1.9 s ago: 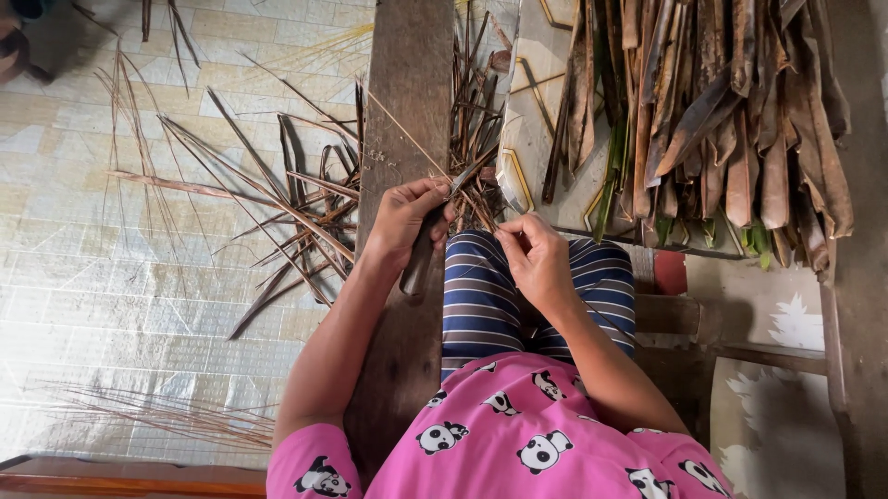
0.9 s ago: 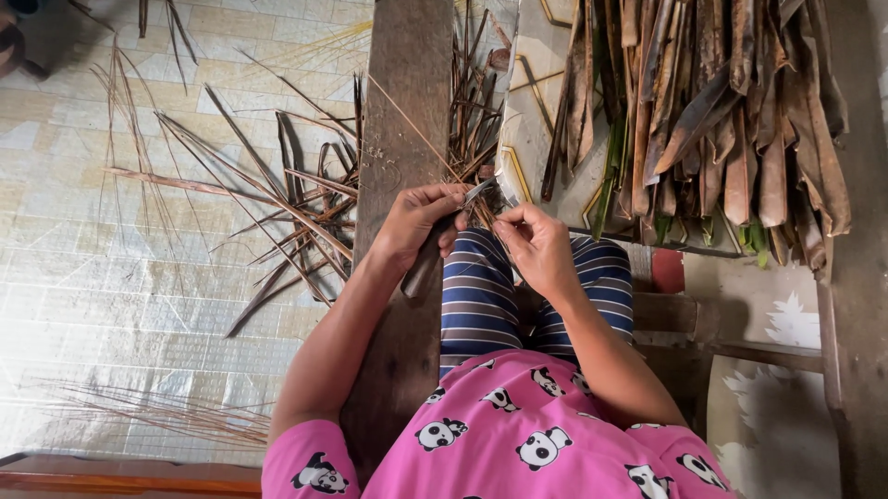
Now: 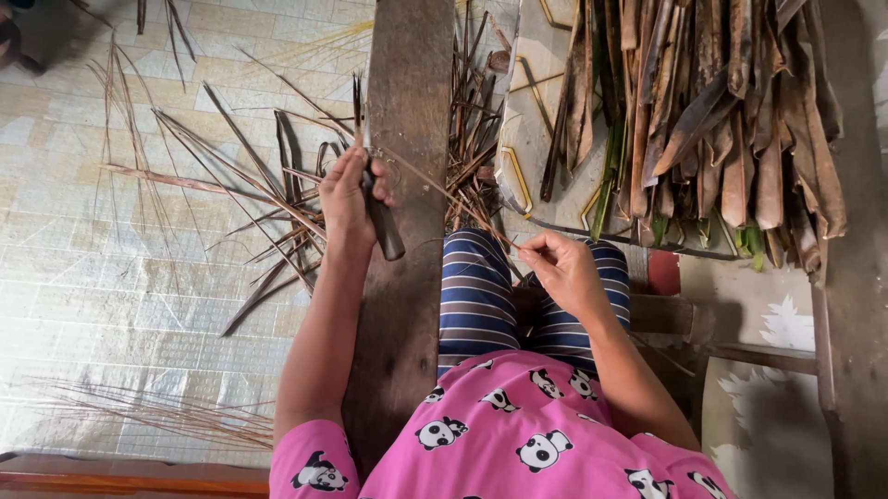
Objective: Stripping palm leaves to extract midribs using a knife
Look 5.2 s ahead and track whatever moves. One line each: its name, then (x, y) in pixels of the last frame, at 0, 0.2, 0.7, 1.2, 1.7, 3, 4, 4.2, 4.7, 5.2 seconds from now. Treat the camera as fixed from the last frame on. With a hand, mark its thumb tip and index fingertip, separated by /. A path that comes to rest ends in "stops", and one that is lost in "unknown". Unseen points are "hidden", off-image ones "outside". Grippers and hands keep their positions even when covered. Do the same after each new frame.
small knife with dark wooden handle: (372, 198) (421, 218) (423, 217) (370, 196) (438, 227) (436, 227) (423, 221) (441, 231) stops
thin palm leaf midrib: (447, 194) (454, 162) (445, 170) (446, 195) (452, 166) (452, 169) (443, 175) (456, 172) stops
left hand: (362, 152)/(367, 146) (432, 177)/(437, 162) (437, 178)/(442, 171) (347, 151)/(345, 132) (457, 192)/(468, 176) (457, 194)/(465, 186) (437, 185)/(442, 180) (461, 197)/(470, 189) (460, 198)/(468, 188) (467, 203)/(472, 194)
right hand: (524, 254)/(521, 255) (519, 235)/(516, 237) (504, 232)/(503, 235) (524, 255)/(525, 257) (491, 212)/(488, 217) (490, 214)/(487, 221) (503, 226)/(497, 234) (496, 212)/(490, 219) stops

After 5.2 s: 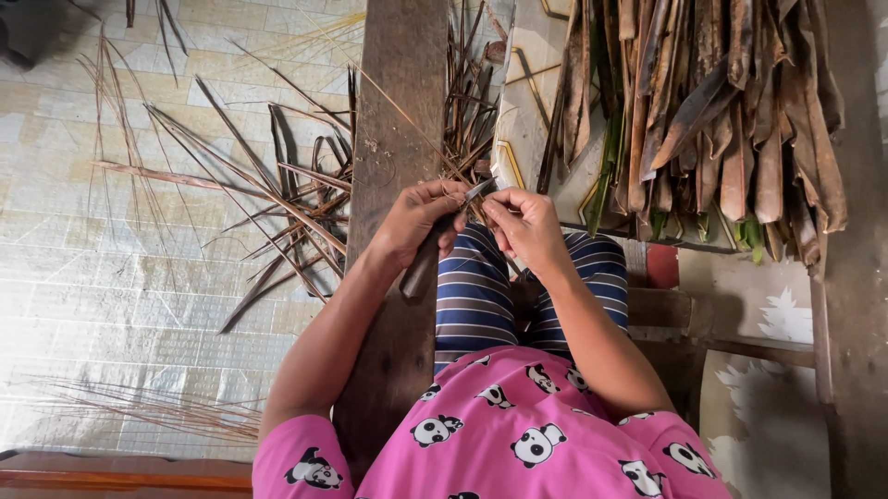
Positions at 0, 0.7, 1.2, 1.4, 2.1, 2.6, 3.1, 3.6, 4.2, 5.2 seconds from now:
small knife with dark wooden handle: (443, 229) (371, 200) (431, 226) (429, 225) (373, 198) (420, 223) (400, 206) (409, 215) (402, 209) (433, 225)
thin palm leaf midrib: (448, 162) (437, 182) (450, 160) (447, 160) (444, 185) (442, 169) (432, 178) (441, 158) (427, 169) (446, 172)
left hand: (464, 200)/(468, 191) (362, 148)/(366, 140) (452, 189)/(457, 179) (451, 190)/(456, 180) (362, 145)/(371, 129) (445, 190)/(450, 181) (413, 166)/(417, 164) (421, 175)/(429, 160) (413, 166)/(418, 165) (457, 183)/(459, 186)
right hand: (489, 206)/(483, 211) (498, 232)/(493, 237) (474, 198)/(470, 205) (471, 198)/(468, 207) (479, 230)/(474, 238) (469, 203)/(467, 208) (473, 223)/(472, 230) (481, 209)/(474, 215) (471, 212)/(466, 218) (473, 204)/(470, 199)

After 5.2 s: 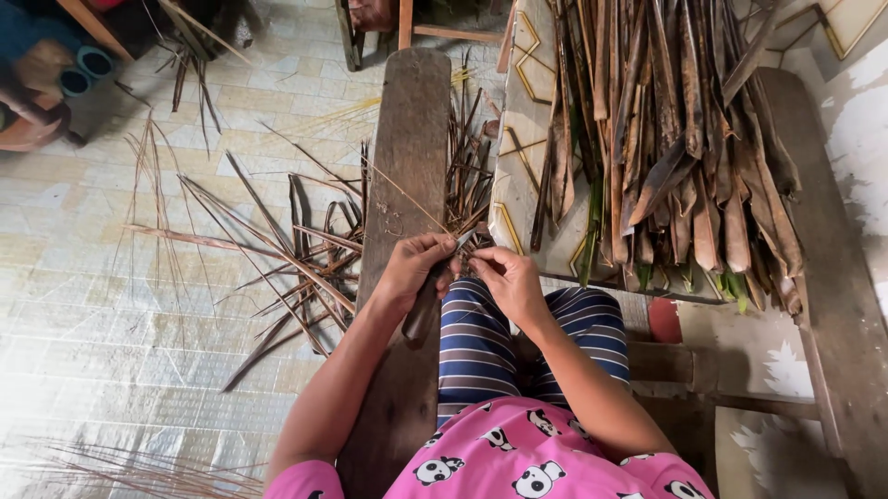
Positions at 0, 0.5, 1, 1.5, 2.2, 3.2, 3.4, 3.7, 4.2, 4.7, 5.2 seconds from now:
small knife with dark wooden handle: (436, 277) (405, 259) (402, 254) (432, 276) (400, 253) (429, 266) (428, 265) (414, 263) (389, 250) (416, 265) (390, 253)
thin palm leaf midrib: (447, 231) (429, 238) (441, 216) (443, 224) (430, 234) (442, 220) (440, 225) (437, 228) (441, 220) stops
left hand: (457, 241)/(458, 243) (409, 219)/(412, 223) (394, 216)/(400, 217) (453, 240)/(455, 235) (396, 216)/(401, 218) (447, 238)/(451, 230) (445, 235)/(448, 230) (425, 229)/(428, 229) (384, 212)/(391, 211) (432, 231)/(437, 225) (385, 213)/(389, 204)
right hand: (471, 259)/(468, 255) (480, 279)/(473, 274) (488, 269)/(483, 266) (470, 250)/(463, 251) (483, 275)/(476, 275) (474, 249)/(465, 250) (469, 250)/(460, 249) (477, 262)/(470, 262) (487, 263)/(480, 267) (466, 249)/(456, 254) (479, 255)/(470, 261)

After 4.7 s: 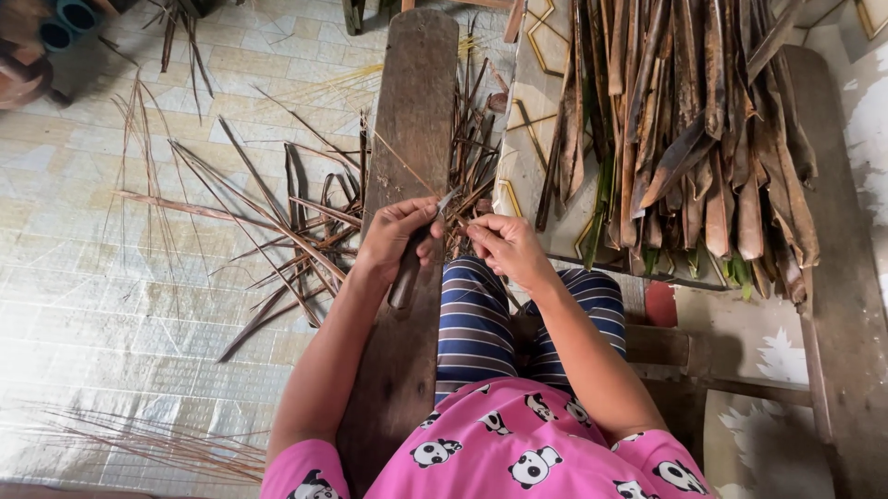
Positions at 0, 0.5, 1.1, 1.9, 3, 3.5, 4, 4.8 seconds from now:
small knife with dark wooden handle: (418, 243) (391, 230) (380, 227) (417, 247) (409, 241) (422, 248) stops
left hand: (436, 207)/(441, 201) (387, 187)/(391, 178) (372, 181)/(379, 179) (436, 212)/(442, 207) (424, 203)/(429, 199) (436, 212)/(441, 204) (449, 214)/(451, 211) (435, 210)/(439, 210)

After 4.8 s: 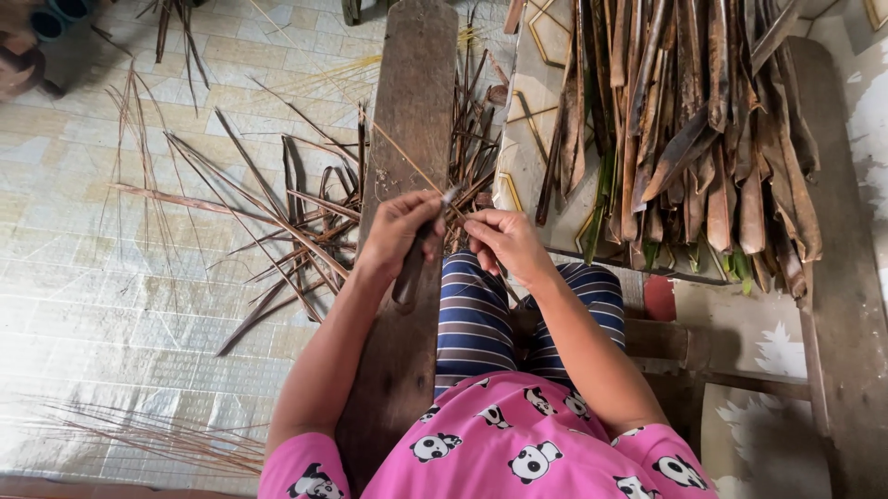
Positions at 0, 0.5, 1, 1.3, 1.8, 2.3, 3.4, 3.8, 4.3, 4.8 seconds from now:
small knife with dark wooden handle: (422, 238) (435, 246) (423, 240) (395, 222) (432, 238) (428, 242) (381, 223) (418, 235) (408, 231) (378, 215)
thin palm leaf midrib: (443, 195) (449, 194) (443, 195) (433, 200) (450, 191) (450, 200) (440, 213) (443, 193) (441, 200) (443, 201)
left hand: (434, 202)/(438, 202) (456, 211)/(459, 210) (445, 207)/(444, 207) (396, 184)/(399, 180) (450, 212)/(454, 201) (452, 218)/(451, 212) (369, 172)/(372, 152) (437, 204)/(443, 197) (426, 197)/(431, 192) (375, 175)/(380, 162)
right hand: (469, 227)/(459, 225) (468, 216)/(463, 225) (472, 226)/(464, 230) (480, 243)/(474, 249) (472, 218)/(464, 224) (468, 216)/(465, 228) (471, 243)/(466, 253) (455, 205)/(453, 216) (464, 222)/(460, 231) (483, 236)/(473, 247)

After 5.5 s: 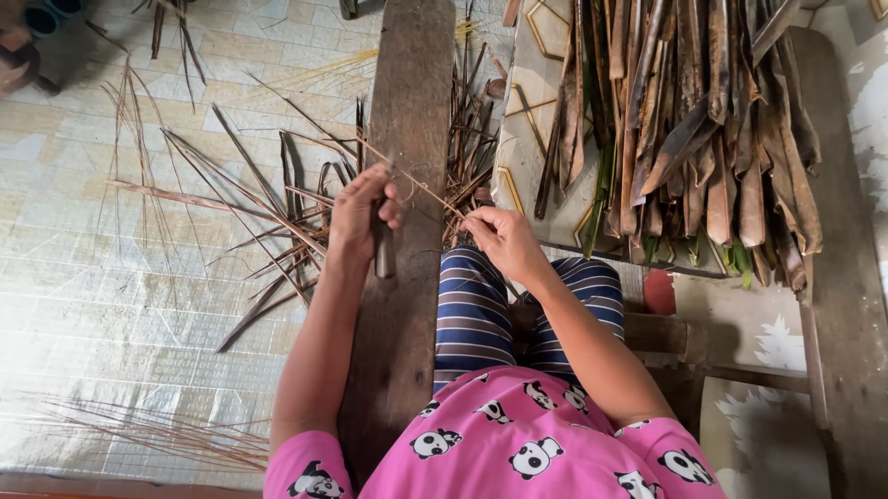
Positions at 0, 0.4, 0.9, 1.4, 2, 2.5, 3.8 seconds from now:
small knife with dark wooden handle: (382, 216) (419, 231) (408, 228) (370, 205) (422, 227) (392, 219) (391, 219)
thin palm leaf midrib: (430, 193) (436, 186) (427, 184) (423, 186) (419, 176) (410, 176) (408, 174)
left hand: (383, 176)/(386, 169) (438, 201)/(441, 194) (425, 194)/(426, 195) (364, 169)/(366, 163) (436, 197)/(440, 192) (402, 181)/(406, 178) (400, 182)/(403, 179)
right hand: (468, 221)/(461, 234) (458, 209)/(452, 217) (458, 212)/(451, 224) (478, 227)/(470, 239) (458, 205)/(455, 200) (466, 212)/(462, 210) (466, 215)/(460, 208)

